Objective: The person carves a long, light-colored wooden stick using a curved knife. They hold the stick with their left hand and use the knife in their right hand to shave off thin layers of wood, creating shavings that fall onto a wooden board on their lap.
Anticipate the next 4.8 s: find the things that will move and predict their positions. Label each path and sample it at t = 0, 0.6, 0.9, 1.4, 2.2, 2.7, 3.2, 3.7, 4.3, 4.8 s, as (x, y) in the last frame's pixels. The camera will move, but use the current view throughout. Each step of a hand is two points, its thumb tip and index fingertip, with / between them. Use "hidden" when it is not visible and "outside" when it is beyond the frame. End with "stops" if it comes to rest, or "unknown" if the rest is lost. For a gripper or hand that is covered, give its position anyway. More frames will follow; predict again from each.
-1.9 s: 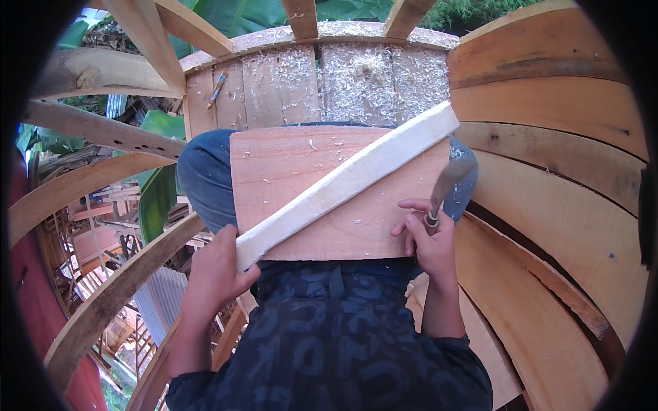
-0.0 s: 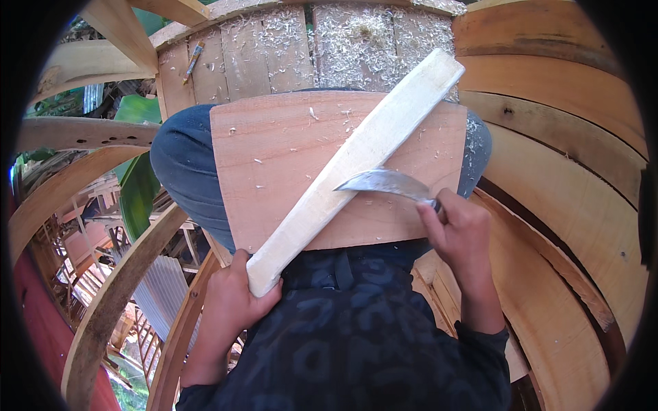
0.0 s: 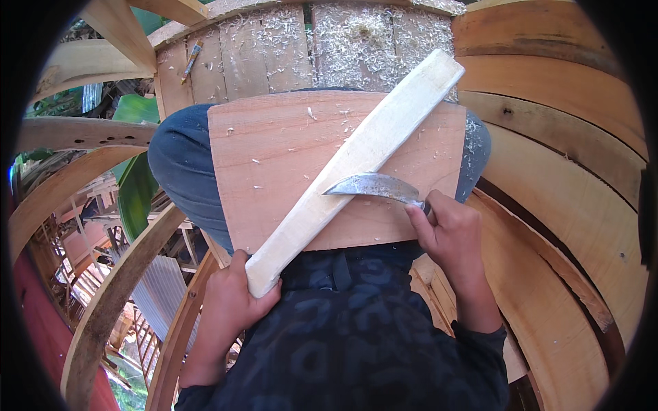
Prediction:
long pale wooden stick: (356, 162) (354, 172) (355, 177) (358, 179) (360, 177) (363, 180) (367, 173) (364, 173) (365, 175) (362, 170)
curved knife: (387, 187) (398, 175) (386, 195) (420, 171) (370, 208) (456, 123) (374, 207) (379, 192) (378, 193) (395, 173)
left hand: (277, 281)/(250, 263) (280, 288)/(253, 275) (282, 296)/(261, 280) (290, 301)/(270, 288) (286, 301)/(276, 281) (284, 303)/(273, 284) (289, 300)/(278, 280) stops
right hand: (409, 205)/(432, 213) (416, 192)/(443, 203) (412, 210)/(441, 220) (431, 197)/(458, 211) (398, 216)/(432, 223) (463, 159)/(483, 183) (401, 212)/(441, 220) (401, 207)/(437, 216) (407, 202)/(441, 213) (412, 200)/(445, 212)

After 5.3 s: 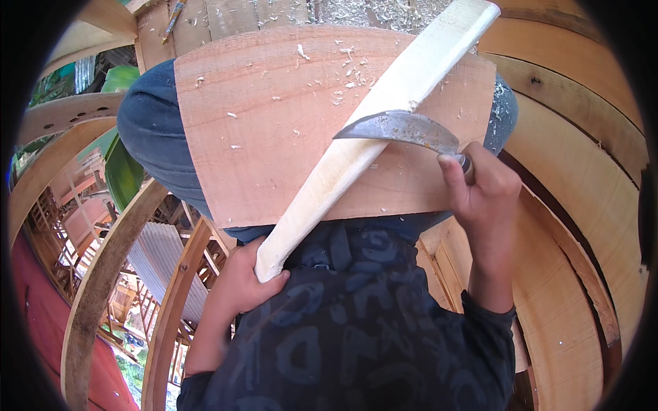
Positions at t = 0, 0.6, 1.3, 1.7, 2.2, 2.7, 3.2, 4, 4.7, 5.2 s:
long pale wooden stick: (370, 128) (375, 139) (380, 141) (383, 135) (379, 141) (376, 138) (380, 140) (384, 147) (383, 148) (381, 154)
curved knife: (413, 128) (374, 179) (448, 100) (403, 147) (446, 114) (428, 144) (409, 166) (514, 103) (451, 134) (434, 135)
right hand: (428, 158)/(470, 177) (402, 185)/(449, 196) (453, 132)/(485, 162) (454, 143)/(483, 171) (459, 149)/(480, 167) (450, 166)/(477, 185) (433, 185)/(473, 205) (506, 142)/(520, 171) (468, 158)/(493, 178) (456, 158)/(480, 175)

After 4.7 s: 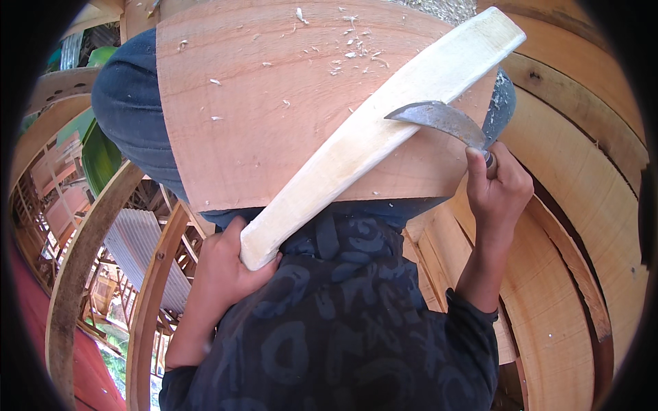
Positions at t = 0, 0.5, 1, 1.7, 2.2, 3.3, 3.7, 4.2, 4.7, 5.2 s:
long pale wooden stick: (374, 129) (371, 136) (369, 132) (370, 130) (364, 133) (368, 69) (362, 69) (358, 69) (360, 64) (357, 62)
curved knife: (448, 119) (430, 118) (404, 153) (422, 140) (464, 102) (388, 104) (489, 57) (421, 59) (387, 91) (426, 66)
left hand: (275, 256)/(252, 237) (272, 258)/(247, 240) (267, 253)/(237, 238) (271, 255)/(242, 240) (264, 266)/(237, 246) (262, 210)/(233, 186) (250, 219)/(237, 183) (246, 230)/(241, 194) (253, 228)/(246, 187) (258, 226)/(250, 185)
right hand: (465, 144)/(488, 167) (453, 143)/(476, 163) (426, 178)/(460, 195) (441, 163)/(474, 185) (478, 140)/(492, 158) (406, 127)/(439, 136) (486, 80)/(499, 118) (434, 83)/(470, 110) (400, 120)/(452, 132) (438, 87)/(481, 118)

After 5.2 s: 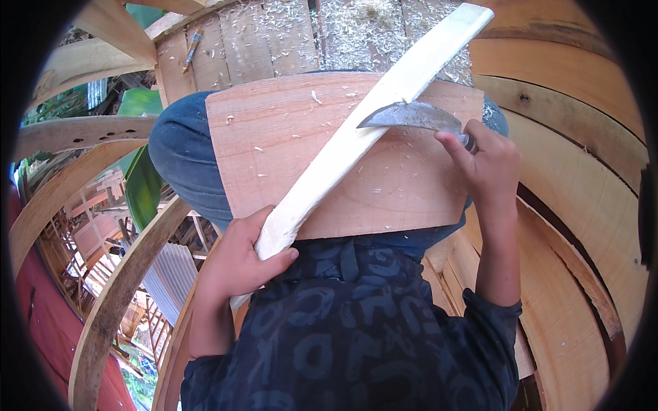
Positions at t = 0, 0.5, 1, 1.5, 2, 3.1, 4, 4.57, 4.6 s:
long pale wooden stick: (364, 121) (363, 123) (369, 141) (370, 140) (370, 142) (370, 144) (375, 126) (379, 132) (384, 130)
curved knife: (419, 116) (391, 127) (482, 84) (454, 101) (453, 102) (497, 86) (406, 105) (402, 115) (424, 102)
left hand: (294, 257)/(287, 225) (289, 260)/(285, 228) (297, 267)/(288, 239) (306, 265)/(285, 238) (305, 268)/(286, 241) (297, 271)/(273, 247) (297, 238)/(282, 223) stops
right hand: (429, 135)/(472, 152) (407, 147)/(452, 160) (483, 113)/(499, 142) (458, 121)/(479, 138) (457, 116)/(482, 142) (499, 111)/(504, 136) (424, 122)/(459, 140) (426, 132)/(458, 147) (432, 127)/(464, 146)

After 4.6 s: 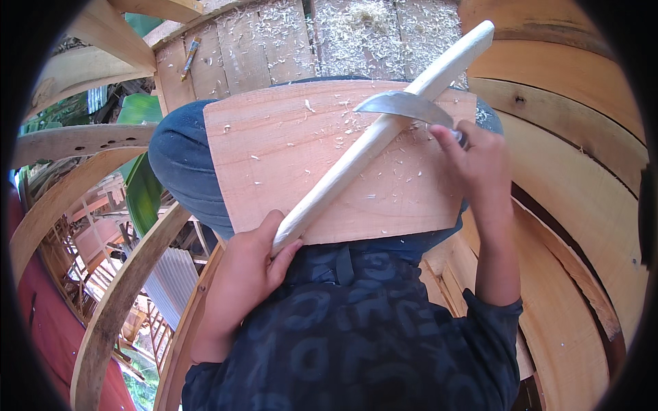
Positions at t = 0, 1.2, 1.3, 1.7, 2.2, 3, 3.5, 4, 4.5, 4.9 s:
long pale wooden stick: (376, 136) (370, 135) (367, 127) (371, 124) (379, 121) (358, 118) (358, 124) (362, 122) (358, 126) (359, 128)
curved knife: (415, 107) (379, 118) (400, 90) (463, 41) (454, 52) (461, 41) (394, 99) (414, 87) (498, 64) (507, 51)
left hand: (297, 245)/(282, 229) (300, 239)/(285, 223) (300, 240)/(284, 226) (299, 244)/(283, 229) (300, 240)/(283, 227) (277, 243)/(264, 228) (278, 242)/(263, 230) (283, 242)/(269, 228) (279, 248)/(266, 236) (277, 246)/(267, 234)
right hand: (424, 132)/(457, 149) (396, 137)/(441, 144) (413, 111)/(454, 130) (461, 74)/(484, 110) (462, 81)/(481, 115) (479, 88)/(481, 96) (429, 140)/(450, 146) (443, 121)/(467, 133) (505, 119)/(511, 133) (509, 92)/(513, 110)

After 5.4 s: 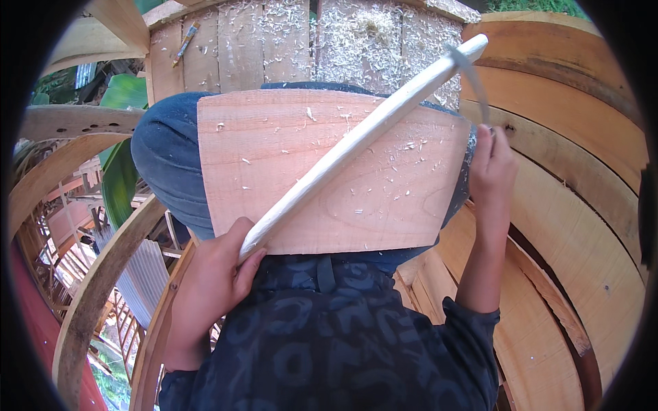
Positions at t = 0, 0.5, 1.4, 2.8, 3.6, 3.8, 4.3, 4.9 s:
long pale wooden stick: (356, 142) (349, 143) (335, 145) (336, 148) (325, 138) (329, 133) (328, 140) (326, 140)
curved knife: (475, 84) (407, 107) (442, 94) (479, 79) (421, 124) (408, 125) (410, 122) (463, 103)
left hand: (262, 251)/(252, 237) (259, 256)/(246, 239) (237, 262)/(229, 257) (234, 267)/(226, 252) (226, 252)/(215, 225) (222, 255)/(217, 223) (217, 259)/(213, 232) (215, 260)/(213, 234)
right hand: (477, 126)/(484, 143) (427, 142)/(448, 156) (448, 152)/(466, 171) (484, 117)/(487, 142) (428, 169)/(440, 186) (424, 162)/(446, 181) (441, 157)/(457, 180) (463, 149)/(474, 168)

